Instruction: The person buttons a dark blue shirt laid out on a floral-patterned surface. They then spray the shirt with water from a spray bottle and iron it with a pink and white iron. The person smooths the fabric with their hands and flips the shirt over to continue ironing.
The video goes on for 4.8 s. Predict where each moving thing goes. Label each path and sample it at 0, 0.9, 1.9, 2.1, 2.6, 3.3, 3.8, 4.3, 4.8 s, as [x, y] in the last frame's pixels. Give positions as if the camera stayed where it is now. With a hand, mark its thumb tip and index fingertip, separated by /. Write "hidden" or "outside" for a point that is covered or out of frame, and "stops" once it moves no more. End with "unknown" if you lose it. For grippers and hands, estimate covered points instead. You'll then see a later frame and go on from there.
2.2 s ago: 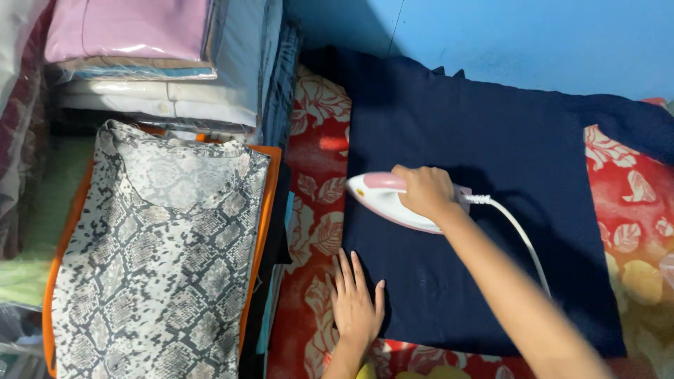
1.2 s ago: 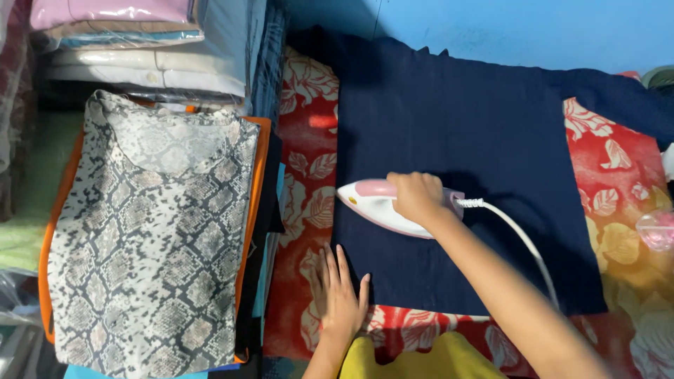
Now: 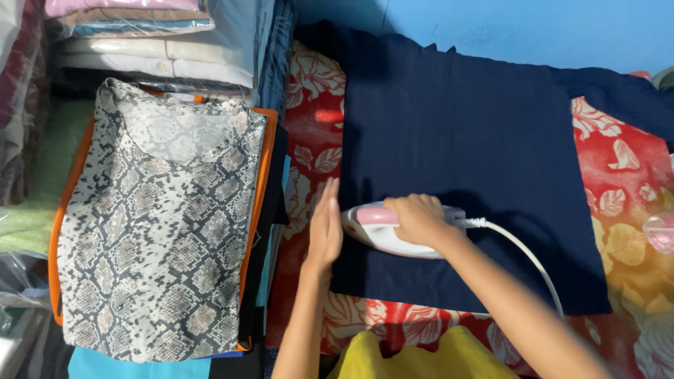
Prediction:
pink and white iron: [400, 228] [396, 285] [438, 228] [440, 252] [438, 253] [413, 280] [419, 221] [402, 245] [406, 302]
left hand: [334, 201]/[337, 179] [361, 195]/[364, 173] [355, 194]/[355, 172] [355, 194]/[354, 171] [354, 195]/[354, 172] [346, 193]/[351, 174] [350, 235]/[338, 207] [336, 240]/[337, 220] [323, 240]/[323, 219]
right hand: [396, 227]/[391, 211] [403, 293]/[387, 280] [441, 198]/[454, 185] [441, 224]/[456, 217] [437, 229]/[452, 206] [411, 284]/[391, 237] [413, 213]/[415, 172] [396, 243]/[381, 201] [406, 313]/[367, 276]

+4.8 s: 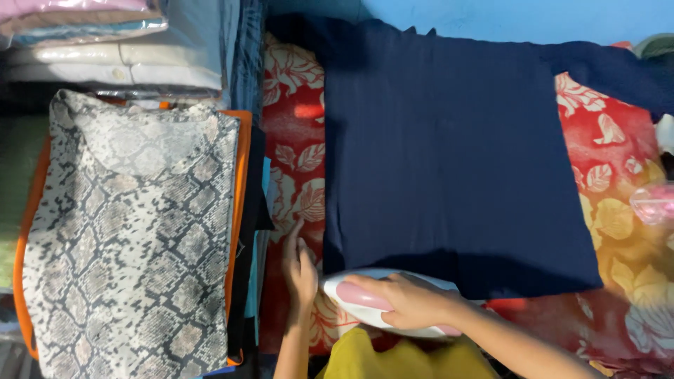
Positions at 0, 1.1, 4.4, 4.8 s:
pink and white iron: [392, 301] [495, 279] [650, 282] [650, 282]
left hand: [304, 244]/[302, 223] [350, 237]/[336, 211] [353, 287]/[349, 273] [396, 177]/[387, 151]
right hand: [393, 311]/[351, 277] [504, 268]/[476, 227] [567, 305]/[557, 298] [572, 171]/[606, 160]

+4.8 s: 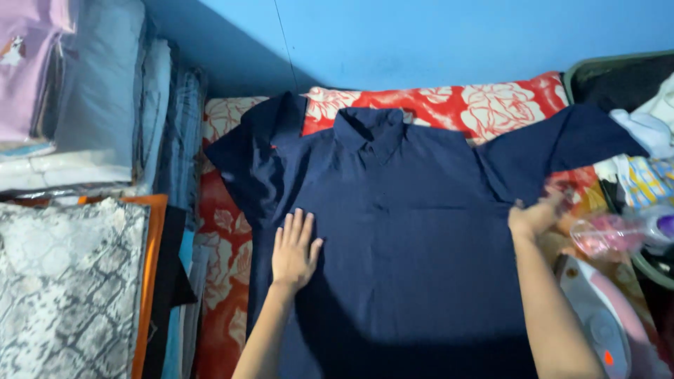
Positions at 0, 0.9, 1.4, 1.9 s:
dark blue shirt: [384, 253] [375, 156] [370, 161] [371, 183]
left hand: [318, 240]/[308, 215] [299, 128]/[295, 123] [322, 135]/[318, 127] [412, 169]/[411, 145]
right hand: [513, 201]/[542, 188] [459, 123]/[472, 130] [435, 116]/[441, 123] [443, 138]/[450, 142]

